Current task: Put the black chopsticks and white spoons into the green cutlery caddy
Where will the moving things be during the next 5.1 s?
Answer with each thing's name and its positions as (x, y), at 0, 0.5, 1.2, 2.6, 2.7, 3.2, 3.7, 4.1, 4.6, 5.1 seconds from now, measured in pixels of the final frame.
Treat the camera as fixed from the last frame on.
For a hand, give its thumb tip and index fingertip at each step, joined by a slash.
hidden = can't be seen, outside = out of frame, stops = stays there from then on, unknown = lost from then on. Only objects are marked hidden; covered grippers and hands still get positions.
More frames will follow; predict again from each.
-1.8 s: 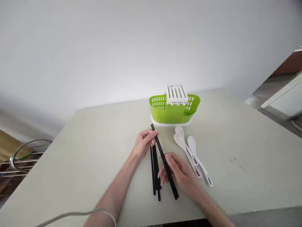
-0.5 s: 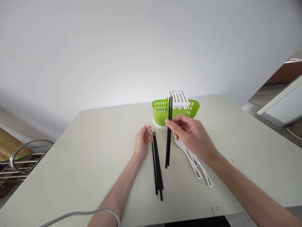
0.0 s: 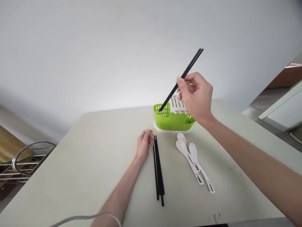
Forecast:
pair of black chopsticks: (181, 80) (157, 102) (158, 107) stops
left hand: (152, 131)/(152, 134) (153, 131)/(153, 135) (154, 131)/(155, 135) (150, 131)/(149, 138) (147, 130)/(146, 138) (149, 131)/(147, 139) (150, 132)/(148, 139) stops
right hand: (180, 77)/(177, 83) (156, 95)/(158, 98) (155, 103)/(159, 105) (160, 124)/(160, 129) (164, 137)/(164, 141) (165, 171)/(162, 168) (165, 182)/(162, 175) (166, 182)/(162, 176) (165, 179)/(163, 174) (166, 175)/(168, 171)

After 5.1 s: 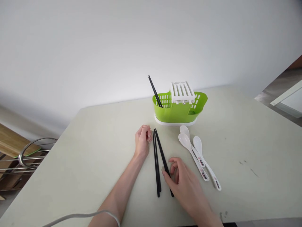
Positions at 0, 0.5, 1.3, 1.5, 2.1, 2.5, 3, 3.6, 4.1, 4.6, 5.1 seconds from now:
right hand: (166, 170)/(169, 166) (166, 165)/(171, 168) (170, 165)/(170, 167) (171, 165)/(169, 167) (170, 165)/(170, 167) (169, 163)/(170, 166) (171, 164)/(170, 166) (171, 162)/(172, 167) (170, 163)/(170, 167) (169, 164)/(171, 167) (176, 168)/(175, 171)

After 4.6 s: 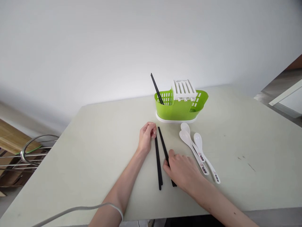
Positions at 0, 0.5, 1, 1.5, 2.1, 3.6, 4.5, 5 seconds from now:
pair of black chopsticks: (167, 156) (169, 156) (172, 156) (175, 156) (170, 154) (164, 150) (136, 96) (146, 81)
left hand: (156, 124)/(153, 131) (156, 124)/(154, 130) (156, 124)/(154, 130) (156, 124)/(154, 130) (160, 124)/(165, 130) (152, 121)/(155, 126) (112, 78)/(116, 83) (127, 57)/(131, 69)
right hand: (169, 160)/(171, 162) (177, 163)/(176, 166) (179, 161)/(179, 165) (181, 160)/(182, 167) (171, 162)/(180, 167) (230, 149)/(232, 162) (224, 153)/(220, 160) (222, 153)/(218, 161)

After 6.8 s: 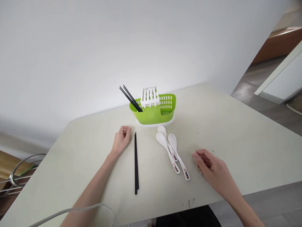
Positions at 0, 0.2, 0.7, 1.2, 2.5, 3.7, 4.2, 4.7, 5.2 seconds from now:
pair of black chopsticks: (136, 162) (136, 162) (136, 163) (114, 138) (114, 139) (129, 144) (133, 145) stops
left hand: (131, 128)/(130, 131) (133, 135)/(131, 133) (138, 147)/(137, 137) (122, 135)/(121, 133) (121, 135)/(122, 135) (127, 132)/(128, 133) (132, 136)/(131, 136) (131, 137)/(130, 136) (129, 137)/(129, 134)
right hand: (194, 155)/(196, 163) (195, 155)/(196, 163) (195, 156)/(198, 162) (194, 156)/(196, 162) (195, 156)/(197, 162) (151, 173)/(150, 173) (147, 167)/(148, 163) (146, 169)/(145, 173) (145, 170)/(148, 182)

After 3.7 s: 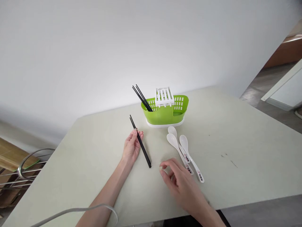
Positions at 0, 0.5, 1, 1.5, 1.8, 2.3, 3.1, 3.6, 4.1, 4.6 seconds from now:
pair of black chopsticks: (141, 141) (146, 143) (145, 143) (144, 143) (143, 144) (143, 143) (144, 145) (146, 144) stops
left hand: (137, 131)/(137, 131) (142, 134)/(141, 134) (141, 135)/(140, 134) (139, 135)/(138, 132) (138, 135)/(138, 132) (137, 135)/(137, 133) (134, 130)/(143, 132) (138, 132)/(145, 134) (140, 131)/(144, 135) (139, 130)/(143, 133)
right hand: (163, 171)/(161, 171) (159, 166)/(158, 162) (157, 167)/(155, 171) (157, 168)/(158, 180) (157, 169)/(157, 180) (157, 170)/(157, 178) (164, 168)/(165, 180) (165, 167)/(168, 181) stops

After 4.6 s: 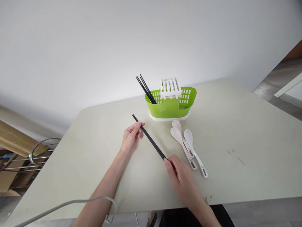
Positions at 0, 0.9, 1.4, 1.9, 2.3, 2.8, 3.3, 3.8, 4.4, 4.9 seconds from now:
pair of black chopsticks: (149, 137) (119, 77) (135, 85) (142, 90) (144, 91) (146, 93) stops
left hand: (141, 123)/(145, 125) (101, 59)/(110, 76) (127, 72)/(130, 79) (136, 81)/(139, 86) (140, 84)/(141, 90) (143, 86)/(141, 92) (143, 111)/(144, 118) (146, 120)/(145, 129) (148, 121)/(146, 130) (149, 122)/(147, 131)
right hand: (167, 162)/(170, 174) (160, 167)/(167, 179) (160, 167)/(167, 177) (160, 167)/(166, 176) (160, 167)/(166, 176) (160, 167)/(165, 176) (161, 167)/(166, 176) (160, 168)/(166, 178) (183, 146)/(186, 157) (192, 133)/(192, 131)

